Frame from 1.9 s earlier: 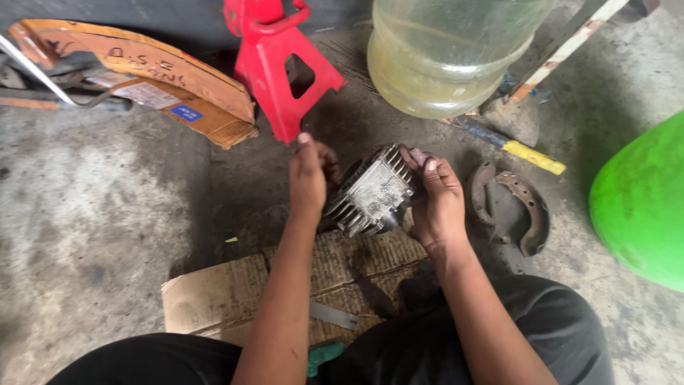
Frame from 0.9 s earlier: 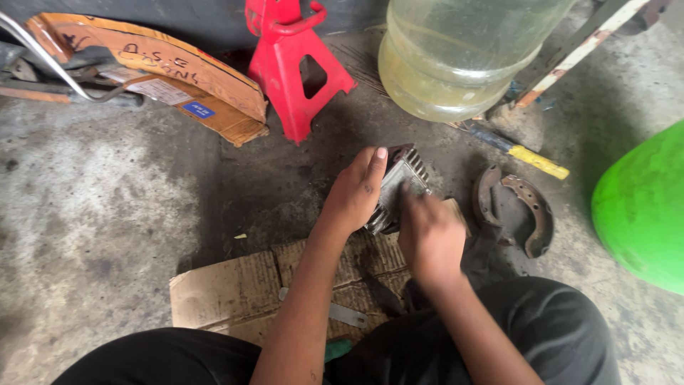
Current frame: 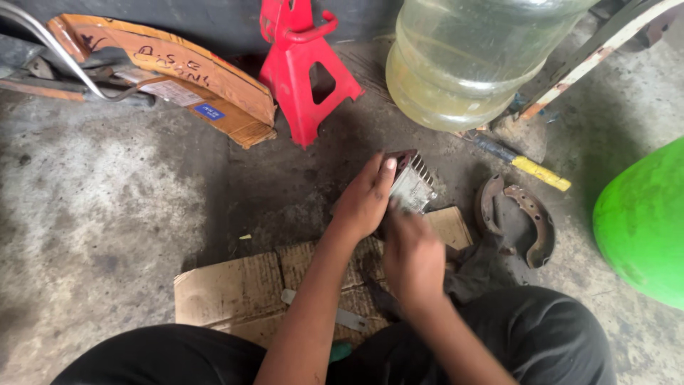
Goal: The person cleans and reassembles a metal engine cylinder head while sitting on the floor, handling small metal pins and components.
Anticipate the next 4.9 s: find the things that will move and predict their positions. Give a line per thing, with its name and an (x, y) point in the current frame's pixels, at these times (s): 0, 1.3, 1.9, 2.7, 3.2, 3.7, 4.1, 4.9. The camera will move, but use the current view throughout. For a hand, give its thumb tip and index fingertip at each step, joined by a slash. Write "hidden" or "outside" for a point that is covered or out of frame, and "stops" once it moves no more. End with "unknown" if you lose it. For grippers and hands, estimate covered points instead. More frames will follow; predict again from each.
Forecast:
finned metal engine cylinder: (404, 190) (411, 193) (405, 191) (419, 176) (411, 193) (385, 201) (390, 203) (390, 206)
small green-backed sandpaper scrap: (395, 203) (446, 176) (446, 177) (436, 174) (423, 186) (408, 187) (398, 181) (386, 180)
left hand: (391, 158)/(390, 146) (406, 163)/(406, 145) (434, 176)/(424, 174) (416, 186)/(411, 183) (410, 195)/(399, 151) (386, 188)/(378, 164) (389, 186)/(385, 173) (387, 190)/(380, 175)
right hand: (395, 224)/(392, 212) (454, 188)/(453, 179) (438, 189)/(434, 187) (420, 180)/(429, 172) (414, 178)/(420, 143) (394, 191)/(433, 169) (399, 197)/(406, 180) (399, 194)/(399, 178)

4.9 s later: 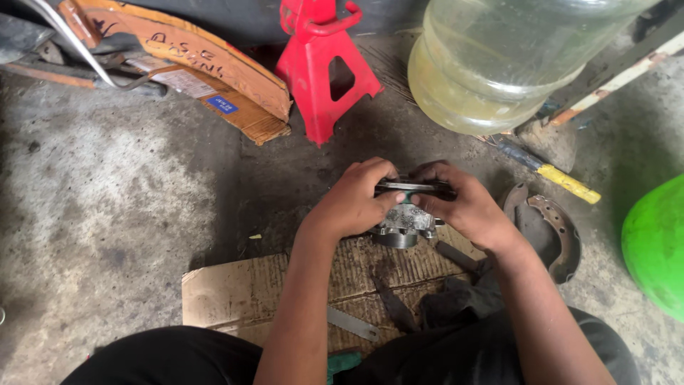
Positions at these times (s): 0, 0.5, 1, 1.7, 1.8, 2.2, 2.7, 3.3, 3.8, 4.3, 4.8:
finned metal engine cylinder: (402, 213) (402, 214) (405, 212) (408, 212) (409, 213) (410, 211) (415, 213) (411, 216) (421, 204) stops
small green-backed sandpaper scrap: (407, 196) (406, 191) (415, 192) (411, 230) (411, 230) (411, 230) (446, 256) (479, 282) (539, 266) (590, 253) hidden
larger green-backed sandpaper strip: (343, 364) (343, 364) (343, 364) (343, 364) (343, 364) (343, 364) (343, 364) (343, 364) (343, 364) (386, 332) (449, 285)
left hand: (401, 197)/(394, 180) (396, 196)/(400, 179) (401, 196)/(399, 177) (409, 199)/(401, 182) (407, 201)/(397, 187) (408, 198)/(396, 181) (410, 197)/(400, 180) (405, 201)/(398, 176) (350, 329)/(338, 322) (385, 345)/(380, 333) (441, 265)/(436, 263)
right hand: (414, 202)/(414, 185) (409, 202)/(416, 182) (426, 187)/(414, 180) (428, 193)/(413, 181) (424, 201)/(412, 181) (449, 282)/(441, 269) (387, 295)/(372, 285) (479, 271)/(470, 256) (500, 272)/(489, 258) (556, 234)/(559, 217) (481, 282)/(468, 246)

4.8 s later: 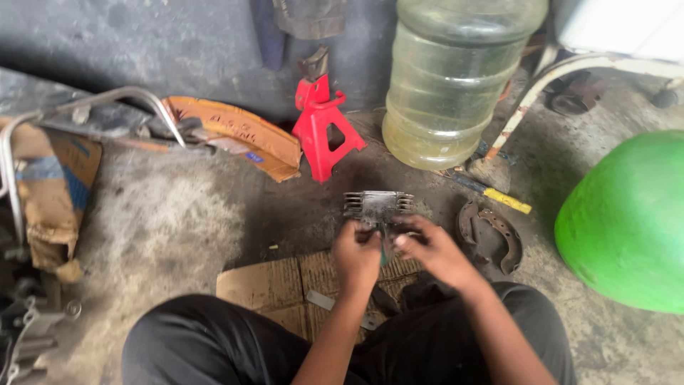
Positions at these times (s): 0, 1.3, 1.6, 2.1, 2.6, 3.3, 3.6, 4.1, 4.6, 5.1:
small green-backed sandpaper scrap: hidden hidden hidden hidden hidden (407, 247) (416, 248) (421, 271) stops
larger green-backed sandpaper strip: (384, 246) (380, 219) (382, 221) (375, 229) (371, 231) (342, 206) (353, 207) (366, 204) (390, 216) (376, 208)
left hand: (379, 235)/(378, 237) (383, 222)/(376, 226) (383, 224)/(375, 223) (382, 220)/(379, 229) (381, 220)/(380, 229) (342, 189)/(353, 198) (350, 194)/(362, 201) (369, 206)/(365, 205) (376, 207)/(374, 211) (360, 216)/(355, 204)
right hand: (400, 238)/(396, 224) (385, 240)/(381, 236) (383, 249)/(382, 246) (380, 240)/(383, 238) (391, 248)/(380, 236) (410, 246)/(404, 241) (421, 243)/(418, 243) (414, 221)/(417, 216) (402, 219)/(403, 214) (380, 213)/(393, 200)

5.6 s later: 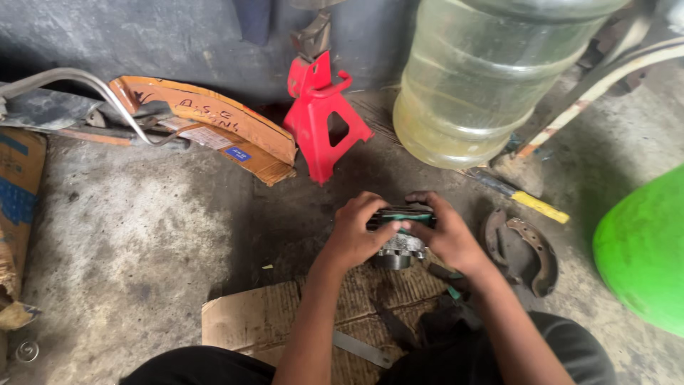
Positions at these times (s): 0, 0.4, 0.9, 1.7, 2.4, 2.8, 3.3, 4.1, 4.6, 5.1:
finned metal engine cylinder: (397, 236) (381, 245) (377, 267) (406, 305) (389, 230) (388, 219) (383, 232) (389, 234) (398, 241) (404, 247)
larger green-backed sandpaper strip: (403, 216) (401, 219) (440, 208) (432, 227) (419, 228) (412, 229) (406, 236) (406, 234) (416, 243) (505, 208)
left hand: (392, 226)/(386, 205) (382, 222)/(382, 211) (371, 213)/(378, 215) (388, 223)/(388, 221) (382, 213)/(385, 212) (381, 214)/(391, 212) (379, 222)/(380, 212) (377, 225)/(390, 215) (384, 233)/(398, 225) (382, 237)/(394, 225)
right hand: (402, 224)/(411, 196) (391, 230)/(406, 214) (442, 214)/(450, 211) (435, 227)/(441, 224) (421, 234)/(408, 217) (409, 256)/(396, 243) (419, 258)/(416, 248) (421, 253)/(411, 247) (437, 256)/(430, 242) (494, 212)/(502, 213)

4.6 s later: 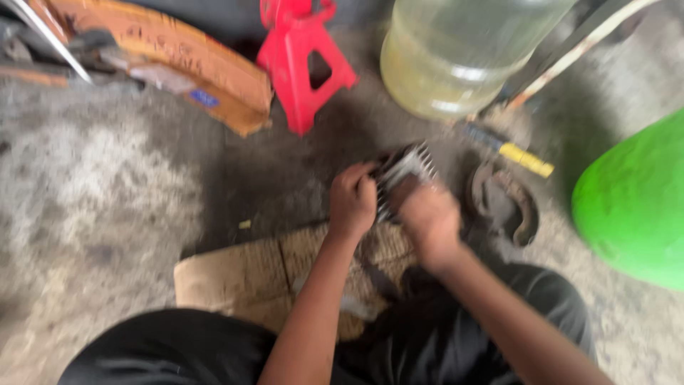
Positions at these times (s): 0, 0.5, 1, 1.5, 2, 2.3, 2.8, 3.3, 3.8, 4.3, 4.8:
larger green-backed sandpaper strip: (402, 190) (498, 151) (433, 167) (423, 163) (448, 160) (421, 171) (431, 168) (432, 164) (432, 173) (428, 183) (418, 187)
right hand: (423, 203)/(416, 189) (486, 156)/(494, 156) (427, 174)/(435, 163) (425, 170)/(426, 160) (442, 159)/(450, 152) (421, 174)/(424, 163) (425, 173)/(433, 168) (429, 166)/(440, 168) (427, 169)/(440, 178) (424, 184)/(439, 189) (413, 185)/(428, 191)

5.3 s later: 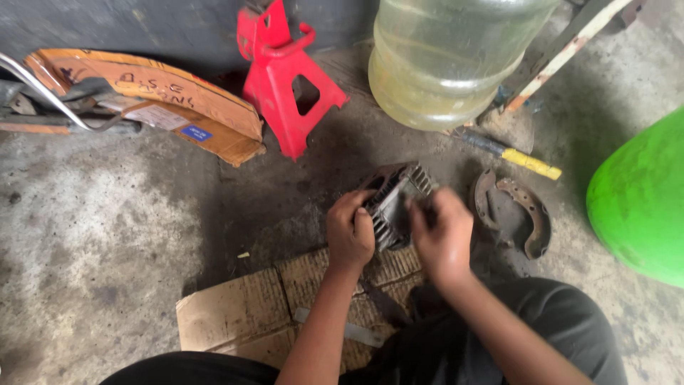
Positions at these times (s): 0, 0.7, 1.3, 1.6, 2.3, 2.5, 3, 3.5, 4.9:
larger green-backed sandpaper strip: (418, 203) (407, 215) (408, 217) (414, 214) (426, 196) (421, 204) (393, 226) (414, 199) (428, 199)
left hand: (362, 199)/(372, 187) (361, 207)/(370, 189) (360, 197)/(369, 189) (362, 197)/(371, 188) (360, 210)/(365, 195) (359, 207)/(366, 190) (360, 202)/(367, 187) (361, 203)/(367, 199) (360, 209)/(366, 204)
right hand: (411, 201)/(429, 209) (403, 213)/(418, 222) (406, 216)/(417, 224) (408, 212)/(426, 224) (418, 194)/(431, 208) (416, 200)/(430, 214) (388, 228)/(404, 237) (411, 197)/(430, 212) (421, 197)/(434, 209)

